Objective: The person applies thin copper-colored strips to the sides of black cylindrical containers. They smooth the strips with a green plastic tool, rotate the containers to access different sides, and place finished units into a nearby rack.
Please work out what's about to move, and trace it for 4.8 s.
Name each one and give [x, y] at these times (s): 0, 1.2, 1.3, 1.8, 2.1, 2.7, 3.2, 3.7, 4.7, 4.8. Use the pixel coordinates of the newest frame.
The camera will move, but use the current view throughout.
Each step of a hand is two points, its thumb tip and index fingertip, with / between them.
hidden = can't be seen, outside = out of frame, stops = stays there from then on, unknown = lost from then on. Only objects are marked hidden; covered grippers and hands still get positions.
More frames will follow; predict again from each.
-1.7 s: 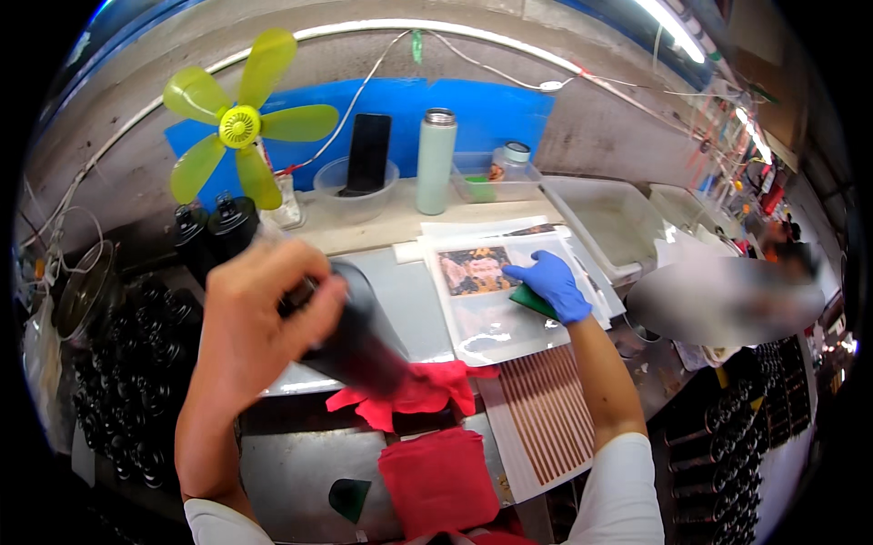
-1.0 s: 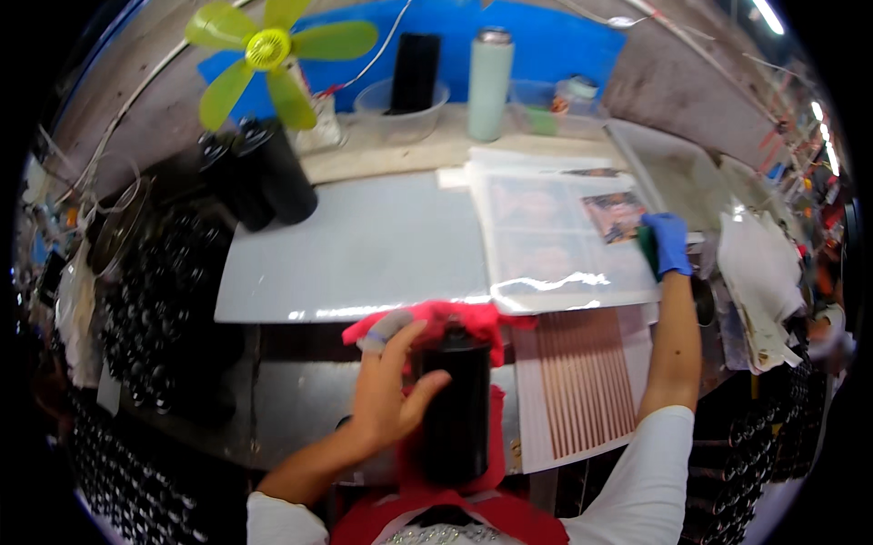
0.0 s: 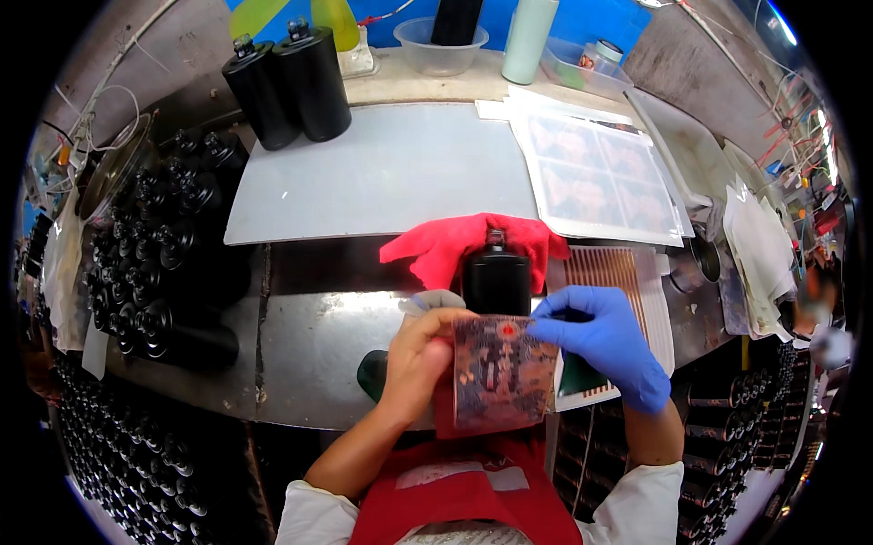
black bottle: [496, 293] [495, 326] [495, 326] [495, 329] [493, 340] [496, 334] stops
printed decal label: [503, 373] [500, 335] stops
green plastic squeegee: [578, 373] [556, 386] [557, 387] [547, 395] [549, 392] [550, 391] [563, 372] [556, 343] [547, 355] [550, 354]
left hand: [441, 342]/[469, 320] [476, 336]/[462, 282] [477, 335]/[464, 281] [486, 317]/[472, 260] [513, 307]/[532, 262] [504, 291]/[515, 244] [475, 294]/[459, 275] [492, 284]/[462, 272] [493, 304]/[473, 265] [490, 302]/[476, 271]
right hand: [536, 332]/[538, 324] [541, 341]/[536, 324] [543, 340]/[536, 325] [530, 348]/[534, 344] [530, 347]/[535, 344] [533, 344]/[535, 343] [543, 321]/[543, 314] [535, 286]/[537, 285] [538, 313]/[548, 303] [543, 306]/[551, 294]

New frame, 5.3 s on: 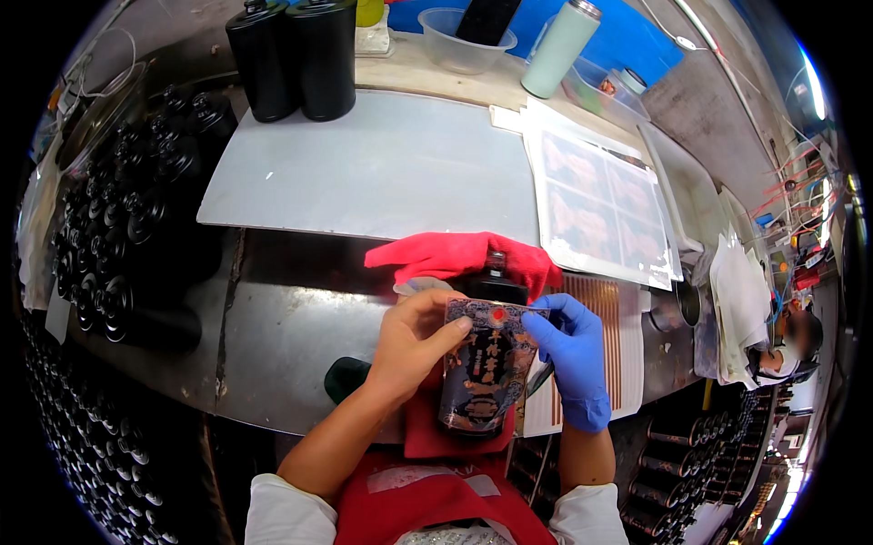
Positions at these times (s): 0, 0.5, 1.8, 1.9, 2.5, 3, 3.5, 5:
black bottle: [486, 357] [486, 357] [493, 354] [493, 354] [489, 355] [483, 352] [474, 350] [469, 349]
printed decal label: [487, 365] [485, 363] [495, 357] [495, 357] [492, 357] [486, 358] [475, 357] [469, 352]
green plastic squeegee: [540, 376] [536, 368] [536, 391] [534, 392] [538, 376] [536, 443] [518, 447] [523, 442]
left hand: [471, 320]/[467, 305] [468, 307]/[463, 303] [488, 358]/[456, 291] [493, 368]/[464, 298] [488, 368]/[450, 289] [475, 375]/[469, 307] [453, 396]/[446, 328] [472, 444]/[481, 400]
right hand: [528, 316]/[530, 307] [526, 307]/[530, 308] [525, 329]/[527, 328] [522, 333]/[525, 334] [521, 314]/[526, 310] [506, 397]/[506, 394] [496, 403]/[503, 361] [509, 384]/[504, 359]

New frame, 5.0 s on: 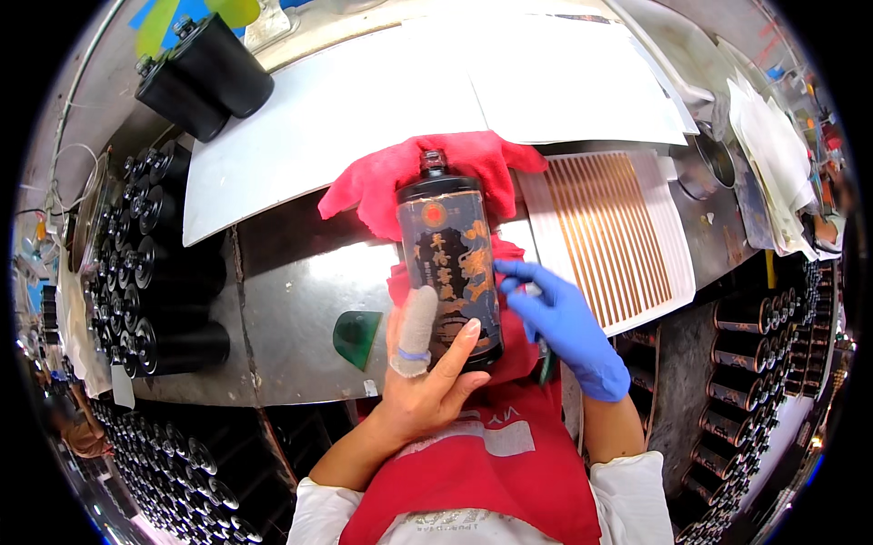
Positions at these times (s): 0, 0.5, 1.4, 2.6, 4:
green plastic squeegee: [546, 362] [515, 322] [530, 328] [538, 262] [566, 277]
left hand: [482, 374]/[468, 321] [474, 332]/[470, 276] [443, 221]/[380, 163] [434, 211]/[395, 166] [403, 214]/[368, 184]
right hand: [508, 295]/[503, 268] [494, 237]/[503, 220] [479, 254]/[481, 232] [458, 191]/[493, 189] [568, 247]/[555, 222]

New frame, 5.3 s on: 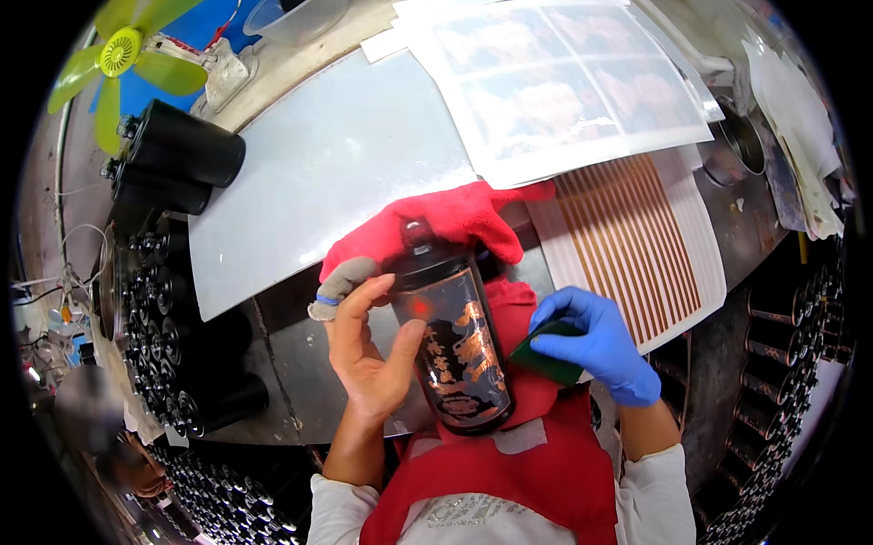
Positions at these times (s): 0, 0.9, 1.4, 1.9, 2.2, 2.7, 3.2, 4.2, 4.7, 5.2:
black bottle: [449, 334] [455, 343] [445, 352] [449, 345] [449, 341] stops
printed decal label: [452, 345] [455, 358] [440, 362] [449, 354] [449, 351] [457, 351] [451, 349] stops
green plastic squeegee: [548, 354] [530, 297] [506, 345] [506, 342] [511, 336] [542, 306] [491, 396] [507, 308] [482, 350] [537, 339]
green plastic squeegee: [372, 385] [372, 385] [372, 385] [372, 385] [372, 385] [372, 385] [372, 385] [392, 331] [410, 368] [392, 392]
left hand: [419, 325]/[384, 281] [435, 311]/[449, 273] [425, 311]/[426, 280] [426, 290]/[412, 277] [428, 292]/[410, 260] [412, 287]/[369, 250] [391, 346]/[366, 319] [396, 301]/[381, 287] [413, 348]/[393, 332] [391, 370]/[375, 359]
right hand: [537, 346]/[536, 321] [495, 263]/[488, 244] [477, 311]/[478, 295] [489, 298]/[492, 289] [488, 292]/[494, 282] [506, 251]/[508, 250] [497, 408]/[470, 377] [498, 294]/[507, 251] [484, 347]/[491, 301] [535, 332]/[545, 289]

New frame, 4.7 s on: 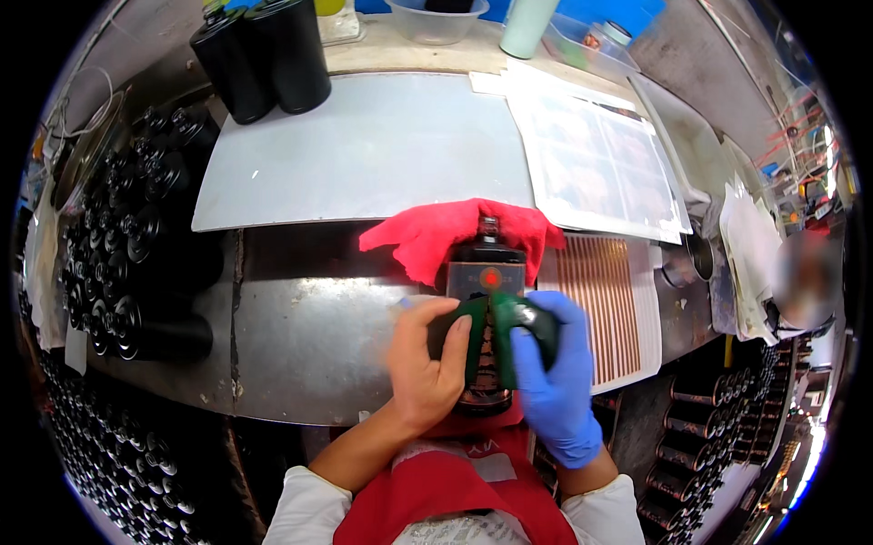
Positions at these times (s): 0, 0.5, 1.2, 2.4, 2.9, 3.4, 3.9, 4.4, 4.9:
black bottle: [486, 324] [486, 324] [486, 324] [476, 315] [478, 319] [472, 320] stops
printed decal label: [486, 332] [486, 332] [486, 332] [473, 314] [475, 320] [470, 328] [467, 334] [464, 334] [474, 333]
green plastic squeegee: [524, 334] [554, 342] [533, 305] [521, 375] [549, 374] [528, 306] [541, 245] [537, 256] [496, 342]
green plastic squeegee: [461, 335] [428, 353] [394, 346] hidden [354, 355] stops
left hand: [458, 322]/[444, 303] [426, 339]/[412, 325] [392, 330]/[379, 319] [447, 409]/[488, 363] [449, 408]/[496, 375] [461, 429]/[493, 417] [434, 343]/[451, 322] [438, 351]/[454, 325] [460, 394]/[435, 334]
right hand: [526, 332]/[543, 295] [556, 334]/[569, 303] [537, 297]/[550, 273] [534, 397]/[532, 394] [549, 381]/[559, 362] [529, 331]/[543, 316] [540, 253]/[547, 228] [538, 263]/[549, 238] [518, 357]/[517, 347]

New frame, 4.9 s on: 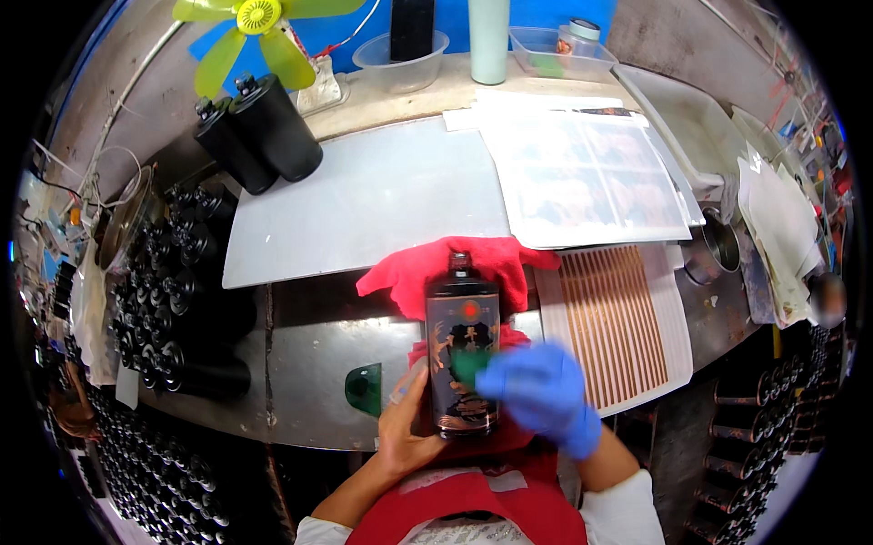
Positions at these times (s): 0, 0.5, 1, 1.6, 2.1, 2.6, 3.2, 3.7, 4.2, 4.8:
printed decal label: [465, 360] [472, 362] [474, 358] [487, 352] [488, 359] [495, 358] [489, 353] [486, 355] [492, 354] [469, 339]
green plastic squeegee: [473, 367] [514, 323] [489, 281] [466, 427] [468, 463] [518, 218] [656, 390] [665, 412] [690, 435] [658, 385]
thin copper strip: hidden hidden hidden hidden hidden hidden hidden [660, 340] [679, 367] [552, 419]
left hand: [461, 418]/[428, 363] [464, 421]/[432, 372] [468, 419]/[437, 372] [475, 430]/[434, 389] [485, 435]/[427, 385] [495, 431]/[445, 377] [488, 414]/[445, 360] [484, 419]/[442, 357] [488, 412]/[449, 348] [542, 438]/[549, 414]
right hand: [502, 380]/[489, 371] [509, 327]/[513, 304] [502, 298]/[501, 274] [499, 435]/[468, 425] [501, 468]/[471, 456] [530, 231]/[530, 206] [665, 359]/[684, 364] [675, 378]/[669, 386] [688, 401]/[685, 397] [605, 419]/[600, 404]

